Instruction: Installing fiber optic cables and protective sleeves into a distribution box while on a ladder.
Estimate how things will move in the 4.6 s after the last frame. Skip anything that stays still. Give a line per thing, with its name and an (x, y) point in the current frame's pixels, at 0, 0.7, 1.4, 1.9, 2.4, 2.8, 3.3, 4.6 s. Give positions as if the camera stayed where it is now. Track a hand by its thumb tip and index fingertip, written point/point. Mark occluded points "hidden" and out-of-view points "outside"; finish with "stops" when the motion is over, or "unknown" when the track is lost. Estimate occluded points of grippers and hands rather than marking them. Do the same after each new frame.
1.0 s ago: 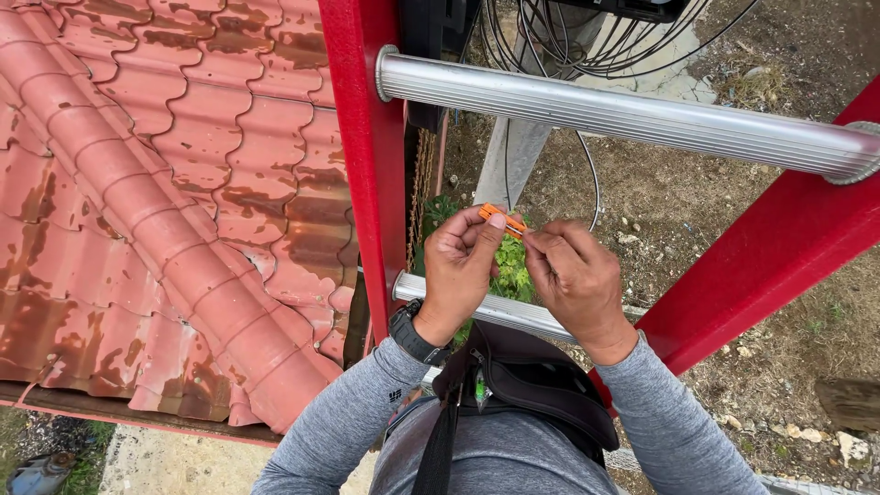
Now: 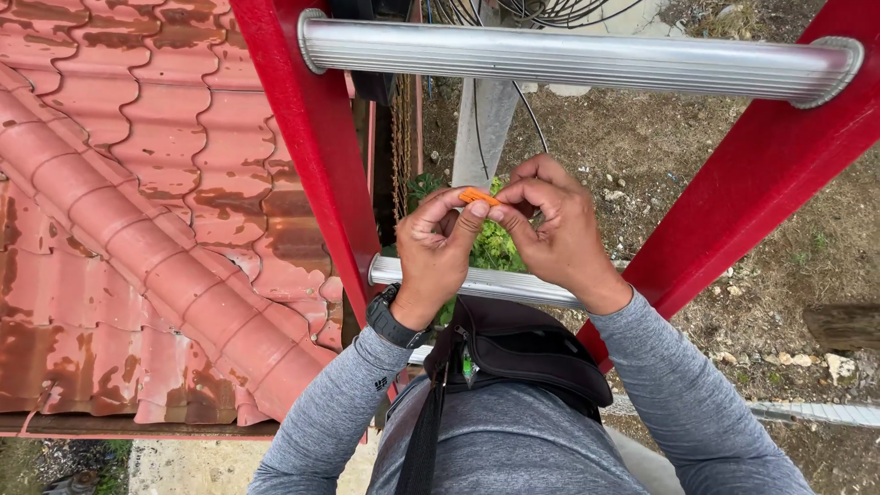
small orange fiber holder: (478, 198) (490, 241) (495, 265) (484, 268) (495, 264) (490, 264) (489, 267) (496, 266)
thin black fiber optic cable: (536, 127) (551, 160) (544, 165) (535, 166) (542, 170) (543, 170) (539, 174) (546, 178)
left hand: (484, 206)/(485, 196) (490, 336)/(478, 329) (462, 372)/(465, 359) (436, 365)/(444, 358) (517, 362)/(516, 358) (436, 404)/(447, 393) (468, 338)/(468, 335) (469, 332)/(463, 326)
right hand: (490, 212)/(500, 203) (521, 269)/(496, 258) (496, 296)/(499, 281) (490, 301)/(496, 285) (500, 296)/(500, 278) stops

